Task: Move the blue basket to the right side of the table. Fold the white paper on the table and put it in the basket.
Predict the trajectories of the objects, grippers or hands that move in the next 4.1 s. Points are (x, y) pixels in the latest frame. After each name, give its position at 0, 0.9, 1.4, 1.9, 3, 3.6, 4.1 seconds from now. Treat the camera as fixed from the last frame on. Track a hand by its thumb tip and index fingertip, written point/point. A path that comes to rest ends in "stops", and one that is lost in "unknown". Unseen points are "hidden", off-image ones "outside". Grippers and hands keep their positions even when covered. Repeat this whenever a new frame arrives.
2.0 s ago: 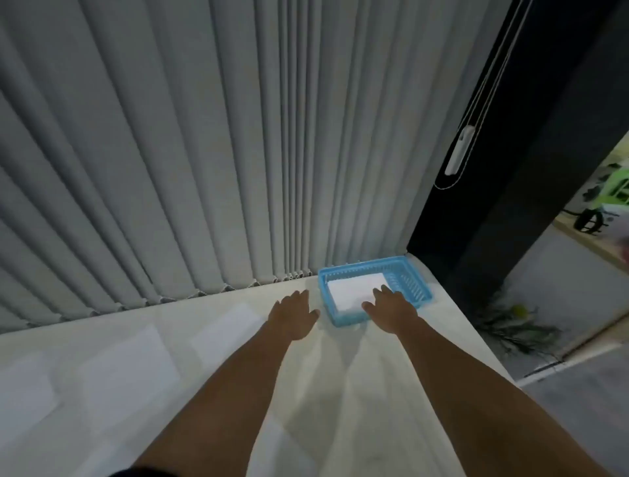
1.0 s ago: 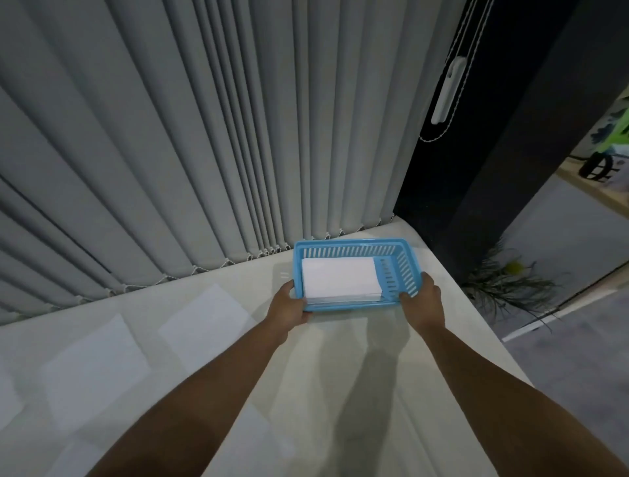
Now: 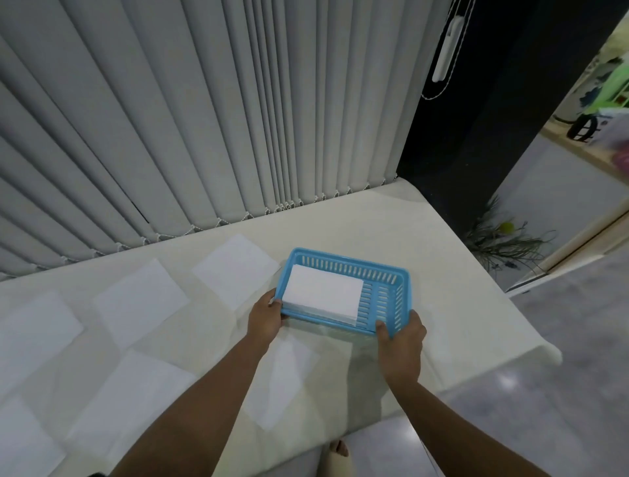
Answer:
white paper sheet: (277, 381) (277, 381) (277, 381) (266, 368) (271, 370) (276, 362) (250, 327)
left hand: (276, 298)/(279, 290) (229, 320)/(224, 311) (227, 362)/(215, 342) (207, 356)/(210, 350) (249, 396)/(224, 371) (242, 360)/(237, 347) (229, 334)/(228, 331)
right hand: (379, 321)/(407, 312) (305, 292)/(307, 276) (262, 326)/(250, 314) (258, 323)/(252, 320) (272, 374)/(273, 335) (302, 366)/(293, 353) (262, 348)/(266, 372)

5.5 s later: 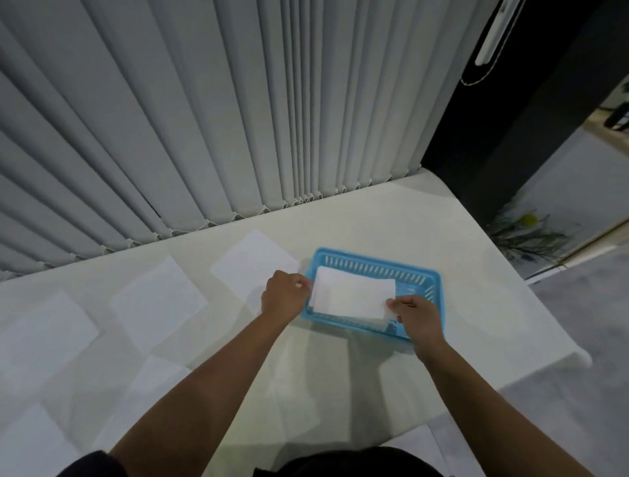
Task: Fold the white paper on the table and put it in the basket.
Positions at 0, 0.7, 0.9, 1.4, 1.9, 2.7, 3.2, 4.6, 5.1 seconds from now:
white paper sheet: (254, 268) (254, 268) (254, 268) (254, 268) (254, 268) (254, 268) (254, 268) (264, 273) (272, 275)
left hand: (308, 283)/(315, 288) (308, 281)/(312, 279) (308, 280)/(313, 280) (308, 282)/(309, 275) (312, 289)/(311, 272) (311, 302)/(316, 281) (286, 283)/(286, 267) (230, 272)/(230, 268) (255, 283)/(254, 280)
right hand: (388, 299)/(391, 304) (393, 300)/(391, 304) (390, 300)/(389, 305) (388, 303)/(391, 308) (390, 304)/(392, 306) (363, 308)/(373, 281) (342, 276)/(353, 256) (262, 240)/(259, 245) (291, 258)/(282, 262)

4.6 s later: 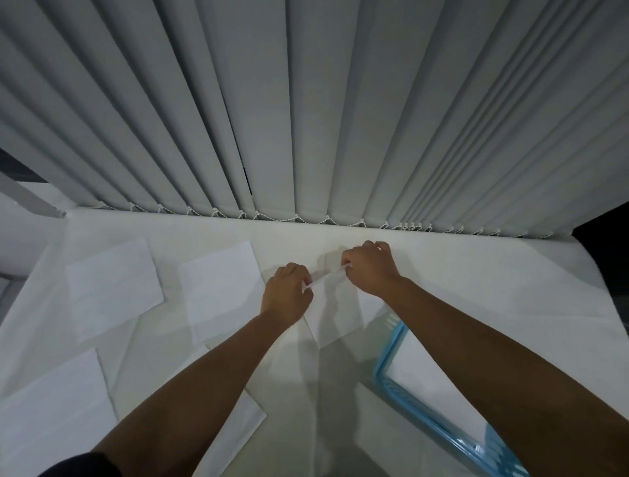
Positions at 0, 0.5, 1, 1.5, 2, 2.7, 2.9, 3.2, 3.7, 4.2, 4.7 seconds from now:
white paper sheet: (341, 303) (351, 311) (345, 308) (349, 317) (357, 309) (429, 361) (449, 376) (466, 387) (454, 394) (447, 388) (445, 383)
left hand: (305, 288)/(307, 283) (332, 317)/(329, 309) (335, 330)/(331, 297) (328, 304)/(325, 293) (343, 295)/(343, 289) (382, 326)/(382, 323) (403, 337)/(399, 328) (413, 350)/(410, 353) (392, 347)/(397, 345) (394, 349)/(398, 343) (392, 351)/(400, 334)
right hand: (351, 264)/(344, 266) (379, 300)/(364, 296) (352, 304)/(353, 275) (382, 293)/(377, 281) (362, 327)/(356, 351) (444, 399)/(443, 404) (470, 417)/(468, 418) (504, 419)/(503, 423) (502, 422)/(505, 434) (488, 412)/(486, 417) (497, 417)/(497, 407)

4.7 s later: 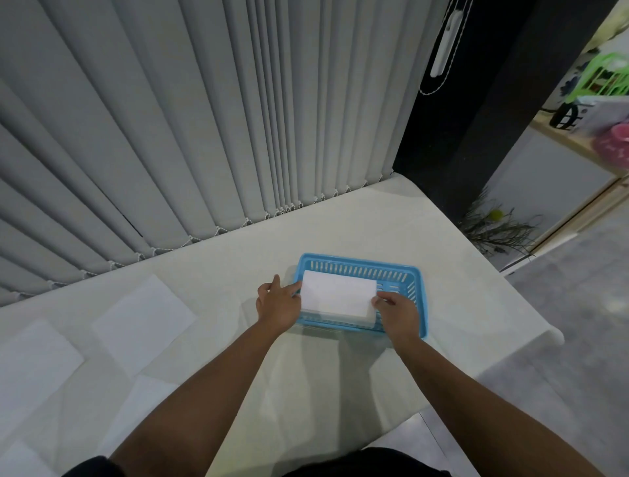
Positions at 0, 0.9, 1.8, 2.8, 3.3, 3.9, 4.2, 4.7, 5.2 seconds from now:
blue plastic basket: (360, 296) (360, 296) (360, 296) (310, 303) (257, 332) (257, 341) stops
white paper sheet: (338, 294) (234, 337) stops
white paper sheet: (135, 413) (135, 413) (135, 413) (135, 413) (135, 413) (135, 413) (135, 413) (161, 447) (135, 465)
left hand: (293, 291)/(299, 280) (306, 308)/(306, 292) (299, 308)/(301, 301) (238, 327)/(249, 320) (175, 352)/(188, 341) (143, 382)/(139, 365) (101, 445)/(88, 424) (96, 468)/(92, 451) outside/(88, 450)
right hand: (377, 297)/(379, 293) (360, 317)/(364, 303) (368, 317)/(369, 305) (376, 308)/(363, 300) (323, 341)/(313, 329) (244, 369)/(271, 331) (151, 411)/(152, 371) (137, 404)/(113, 391) (116, 418)/(127, 413)

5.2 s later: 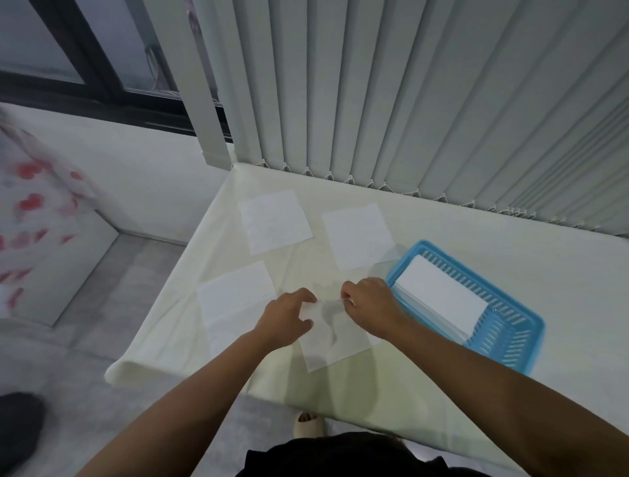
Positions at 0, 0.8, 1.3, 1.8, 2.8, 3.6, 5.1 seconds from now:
white paper sheet: (334, 332) (335, 344) (339, 341) (340, 343) (343, 279) (449, 294) (446, 294)
left hand: (311, 319)/(313, 299) (322, 321)/(321, 314) (315, 326)/(319, 315) (315, 321)/(318, 321) (327, 266)/(332, 268) (400, 259)/(410, 262) (402, 265)/(406, 262)
right hand: (343, 292)/(345, 293) (355, 336)/(360, 316) (361, 338)/(363, 310) (363, 338)/(363, 310) (360, 302)/(362, 315) (484, 321)/(486, 324) (486, 322)/(483, 320)

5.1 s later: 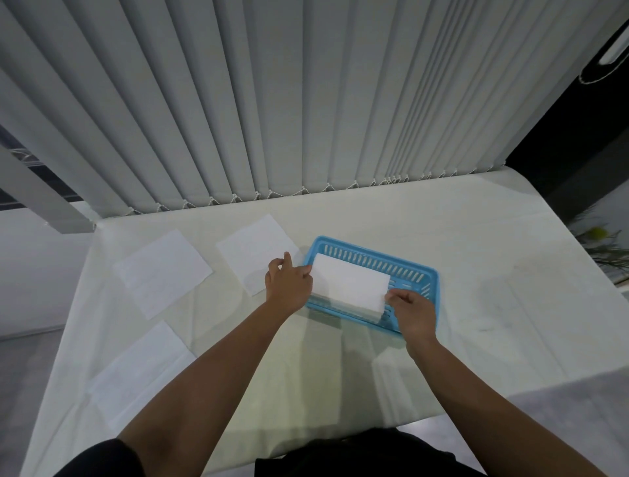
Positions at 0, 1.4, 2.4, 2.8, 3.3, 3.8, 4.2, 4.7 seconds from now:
white paper sheet: (257, 252) (257, 252) (262, 256) (263, 259) (266, 269) (265, 248) (255, 241) (310, 250)
left hand: (303, 271)/(308, 264) (285, 270)/(281, 251) (234, 242)/(228, 228) (236, 246)/(239, 243) (246, 254)/(247, 252) (248, 253)/(243, 252) (253, 242)/(256, 240) (275, 248)/(275, 250)
right hand: (390, 294)/(388, 292) (351, 280)/(354, 255) (269, 224)/(261, 210) (271, 223)/(265, 222) (285, 254)/(275, 255) (280, 245)/(274, 248) (270, 238)/(270, 249) (339, 266)/(345, 276)

